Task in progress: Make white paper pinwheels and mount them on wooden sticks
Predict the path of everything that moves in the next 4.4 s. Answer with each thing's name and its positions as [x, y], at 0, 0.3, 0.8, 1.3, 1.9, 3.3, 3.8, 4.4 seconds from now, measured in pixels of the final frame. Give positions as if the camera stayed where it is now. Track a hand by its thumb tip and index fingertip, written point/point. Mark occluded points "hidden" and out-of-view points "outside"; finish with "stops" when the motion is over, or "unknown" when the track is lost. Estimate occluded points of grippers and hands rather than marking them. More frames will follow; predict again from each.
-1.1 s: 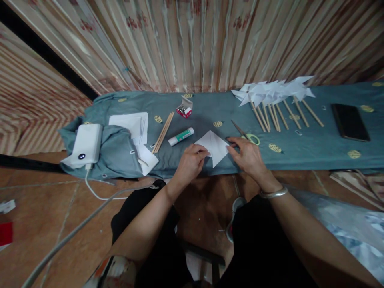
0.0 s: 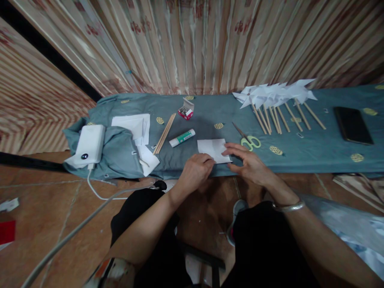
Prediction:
right hand: [229, 164]/[222, 156] [226, 161]/[225, 161] [221, 158]/[221, 159] [220, 157]/[219, 158] [218, 156]/[217, 157] [217, 156]/[216, 156] [220, 161]/[212, 157] [218, 162]/[210, 158]

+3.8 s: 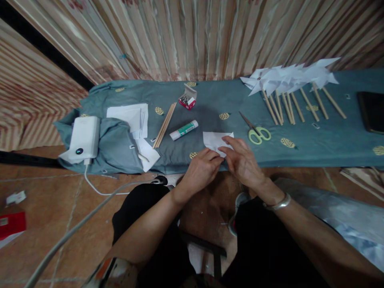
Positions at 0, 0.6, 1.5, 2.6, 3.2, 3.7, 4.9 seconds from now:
left hand: [220, 164]/[223, 163] [219, 164]/[221, 163] [209, 151]/[211, 149] [216, 162]/[218, 161] [220, 165]/[224, 160] stops
right hand: [225, 155]/[216, 151] [222, 156]/[214, 152] [235, 144]/[229, 144] [231, 157]/[229, 154] [225, 153]/[224, 155] [224, 152]/[224, 154] [225, 152]/[221, 151]

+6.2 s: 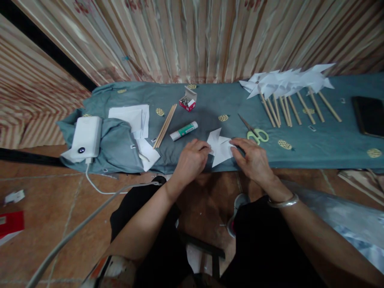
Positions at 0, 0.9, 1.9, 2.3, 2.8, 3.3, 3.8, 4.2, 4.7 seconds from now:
left hand: [209, 153]/[213, 153] [216, 160]/[216, 160] [220, 164]/[223, 162] [220, 164]/[222, 163] [220, 164]/[223, 163] [220, 164]/[222, 163] [220, 164]/[221, 164] [219, 164]/[221, 163] [218, 163]/[222, 161]
right hand: [232, 148]/[228, 143] [236, 157]/[229, 152] [224, 152]/[224, 155] [223, 152]/[223, 153] [223, 152]/[222, 154] [223, 153]/[219, 150] [226, 157]/[217, 151] [223, 157]/[215, 151] [234, 151]/[222, 146]

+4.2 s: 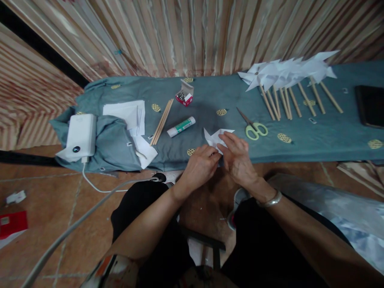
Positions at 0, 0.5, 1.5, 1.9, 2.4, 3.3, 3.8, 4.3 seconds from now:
left hand: [218, 160]/[220, 159] [217, 159]/[221, 156] [215, 155]/[218, 153] [210, 151]/[213, 148] [223, 154]/[230, 150] [218, 123]/[225, 119] [210, 128]/[216, 126] [210, 130]/[215, 127]
right hand: [222, 153]/[213, 147] [233, 146]/[220, 142] [232, 148]/[219, 141] [227, 151]/[216, 144] [224, 151]/[214, 143] [227, 148]/[215, 145] stops

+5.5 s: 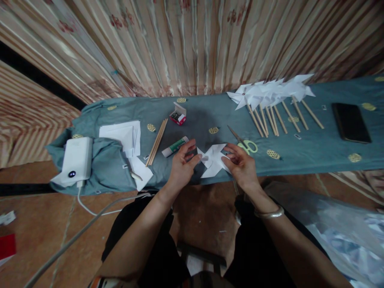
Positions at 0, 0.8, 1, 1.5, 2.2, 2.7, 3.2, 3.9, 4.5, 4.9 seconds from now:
white paper pinwheel: [213, 160] [217, 156] [218, 155] [219, 155] [217, 156] [214, 156] [200, 150] [146, 132] stops
left hand: [201, 154]/[197, 142] [220, 161]/[216, 158] [221, 161]/[218, 158] [221, 159]/[217, 158] [221, 159]/[216, 158] [216, 160]/[213, 158] [201, 153]/[198, 153] [147, 135]/[147, 131] [149, 136]/[150, 133] [150, 136]/[151, 133]
right hand: [222, 157]/[225, 145] [227, 154]/[230, 143] [223, 158]/[226, 146] [221, 160]/[224, 148] [219, 161]/[221, 150] [215, 161]/[217, 150] [215, 156]/[213, 148] [182, 121]/[178, 122] [175, 116]/[174, 115] [177, 115]/[175, 117]

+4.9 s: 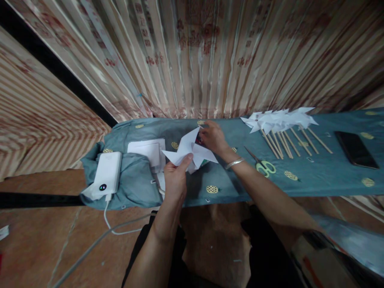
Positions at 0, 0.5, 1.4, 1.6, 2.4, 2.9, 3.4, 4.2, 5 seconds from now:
white paper pinwheel: [190, 150] [203, 154] [222, 160] [224, 160] [229, 164] [236, 166] stops
small metal thumbtack: hidden hidden hidden hidden [259, 166] [240, 174] stops
left hand: [195, 154]/[190, 151] [207, 157]/[202, 154] [225, 162]/[220, 162] [227, 163]/[221, 162] [230, 167]/[226, 168] [239, 172]/[236, 172] [239, 174]/[237, 173] [239, 174]/[237, 174] [242, 175]/[238, 176]
right hand: [203, 134]/[199, 136] [239, 174]/[235, 174] [239, 174]/[237, 174] [239, 173]/[236, 175] [259, 170]/[258, 169] [244, 175]/[241, 176] [243, 175]/[241, 174] stops

